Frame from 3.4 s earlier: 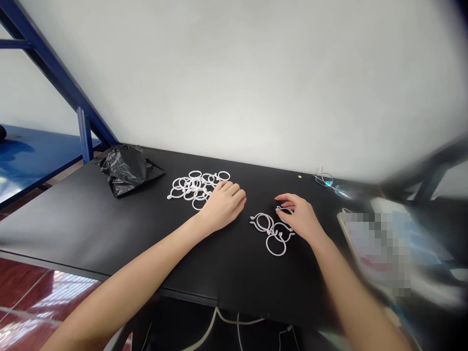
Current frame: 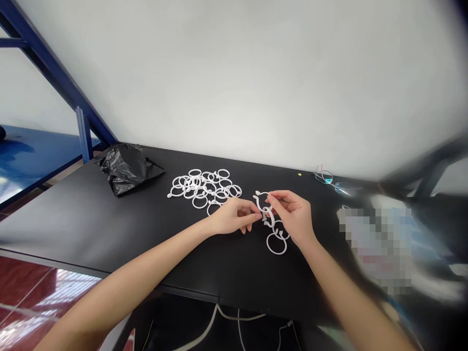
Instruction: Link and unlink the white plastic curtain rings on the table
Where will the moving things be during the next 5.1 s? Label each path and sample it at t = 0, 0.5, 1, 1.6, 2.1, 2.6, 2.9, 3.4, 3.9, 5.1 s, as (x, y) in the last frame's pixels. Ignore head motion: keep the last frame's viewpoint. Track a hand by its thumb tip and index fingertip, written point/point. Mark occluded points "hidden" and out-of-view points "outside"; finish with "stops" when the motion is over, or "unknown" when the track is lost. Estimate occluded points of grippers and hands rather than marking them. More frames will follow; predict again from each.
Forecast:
white plastic curtain ring: (268, 216) (260, 208) (262, 208) (279, 196) (265, 208) (262, 213) (263, 212) (264, 213) (265, 208) (269, 205)
white plastic curtain ring: (263, 202) (252, 207) (256, 205) (255, 217) (251, 214) stops
left hand: (266, 217)/(261, 222) (267, 215)/(268, 212) (264, 213)/(260, 205) (259, 212)/(254, 221) (260, 214)/(257, 207) (254, 204)/(248, 212) (254, 202)/(246, 215) (257, 203)/(249, 216) (256, 204)/(249, 216) (257, 202)/(254, 207)
right hand: (267, 197)/(269, 196) (260, 206)/(262, 203) (261, 208)/(261, 201) (278, 190)/(280, 185) (266, 201)/(260, 199) (255, 221)/(251, 203) (256, 218)/(252, 206) (258, 220)/(252, 206) (267, 199)/(254, 216) (260, 212)/(260, 200)

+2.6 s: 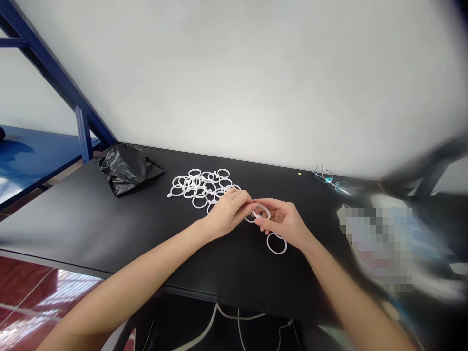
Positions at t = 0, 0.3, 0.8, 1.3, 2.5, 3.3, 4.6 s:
white plastic curtain ring: (262, 213) (262, 212) (263, 212) (264, 207) (269, 204) (233, 193) (232, 192)
left hand: (254, 204)/(248, 211) (254, 202)/(246, 214) (257, 202)/(249, 216) (256, 204)/(249, 216) (257, 201)/(254, 207) (231, 188)/(227, 193) (252, 208)/(247, 220)
right hand: (255, 221)/(251, 202) (256, 218)/(252, 205) (258, 219)/(252, 205) (267, 198)/(254, 215) (260, 211)/(260, 199) (252, 222)/(250, 223) (255, 214)/(253, 214)

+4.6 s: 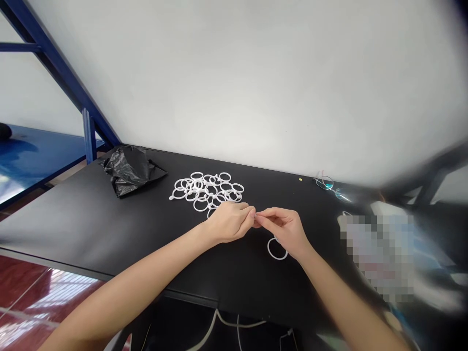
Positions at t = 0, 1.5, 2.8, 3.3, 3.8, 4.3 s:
white plastic curtain ring: (277, 249) (264, 213) (260, 216) (263, 217) (260, 215) (258, 214)
white plastic curtain ring: (280, 235) (253, 212) (250, 214) hidden hidden hidden
left hand: (253, 212)/(248, 225) (254, 205)/(253, 208) (250, 204)/(249, 221) (249, 200)/(239, 199) (251, 205)/(247, 195) (261, 212)/(256, 209)
right hand: (257, 218)/(255, 219) (260, 208)/(260, 204) (254, 219)/(250, 223) (260, 214)/(261, 208) (264, 209)/(265, 215) (258, 210)/(255, 211)

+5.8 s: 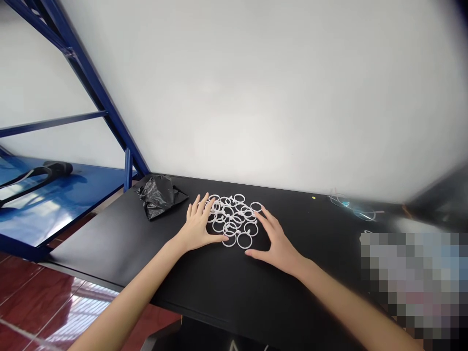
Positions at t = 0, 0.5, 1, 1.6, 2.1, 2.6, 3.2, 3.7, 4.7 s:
pile of white curtain rings: (233, 219) (229, 217) (261, 231) (263, 234) (263, 234) (265, 236) (263, 240) stops
bunch of white curtain rings: hidden hidden hidden hidden (246, 224) (243, 220) (235, 222) (227, 225) (232, 215)
left hand: (227, 237)/(217, 198) (229, 235)/(230, 199) (260, 244)/(264, 214) (244, 219)/(254, 209) (247, 224)/(247, 221) (239, 216)/(247, 217) (250, 213)/(240, 214) (247, 217)/(248, 213) (242, 204)/(236, 206)
right hand: (248, 249)/(254, 211) (231, 237)/(231, 201) (262, 245)/(260, 219) (268, 246)/(267, 227) (270, 239)/(270, 229) (271, 235)/(269, 227) (256, 222)/(250, 222) (251, 213)/(249, 210) (246, 225)/(240, 222)

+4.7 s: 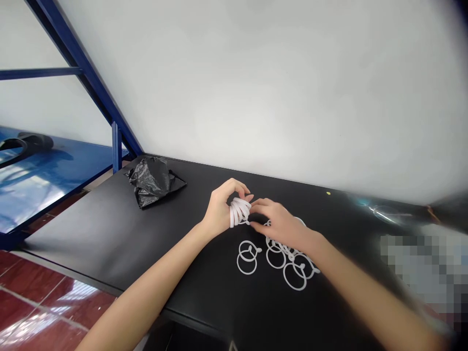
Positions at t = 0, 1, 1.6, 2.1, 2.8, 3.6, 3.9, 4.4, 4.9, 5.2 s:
bunch of white curtain rings: (239, 212) (241, 211) (245, 223) (250, 225) (248, 223) (249, 229) (256, 226) (263, 229) (260, 233) (259, 232)
left hand: (252, 199)/(244, 201) (255, 201)/(252, 198) (263, 214)/(258, 205) (265, 218)/(267, 214) (263, 219)/(262, 208) (270, 221)/(283, 210) (270, 221)/(276, 208) (279, 239)/(276, 232) (264, 241)/(272, 230) (258, 240)/(272, 220)
right hand: (254, 222)/(246, 218) (256, 229)/(260, 230) (275, 213)/(275, 210) (269, 216)/(270, 212) (266, 234)/(265, 221) (245, 259)/(248, 237) (248, 254)/(249, 238) (266, 247)/(256, 243) (258, 235)/(251, 246) (246, 254)/(247, 247)

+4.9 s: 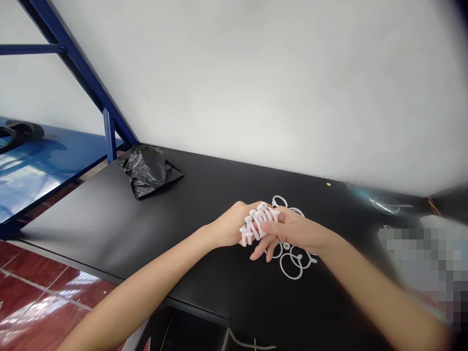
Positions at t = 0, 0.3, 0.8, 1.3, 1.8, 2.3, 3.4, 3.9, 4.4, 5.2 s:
bunch of white curtain rings: (258, 223) (257, 222) (258, 230) (254, 226) (257, 224) (260, 230) (260, 219) (261, 218) (260, 216) (264, 208)
left hand: (262, 231)/(271, 221) (256, 230)/(270, 211) (261, 231)/(271, 219) (262, 226)/(263, 220) (258, 220)/(254, 222) (262, 225)/(264, 225) (264, 223)/(259, 208) (255, 223)/(247, 225) (258, 221)/(248, 224) (252, 209)/(246, 218)
right hand: (256, 225)/(248, 236) (243, 244)/(245, 237) (259, 217)/(244, 243) (261, 210)/(244, 242) (252, 217)/(243, 239) (259, 229)/(251, 257) (255, 226)/(253, 241) (253, 224)/(255, 246) (255, 221)/(250, 238) (259, 204)/(264, 228)

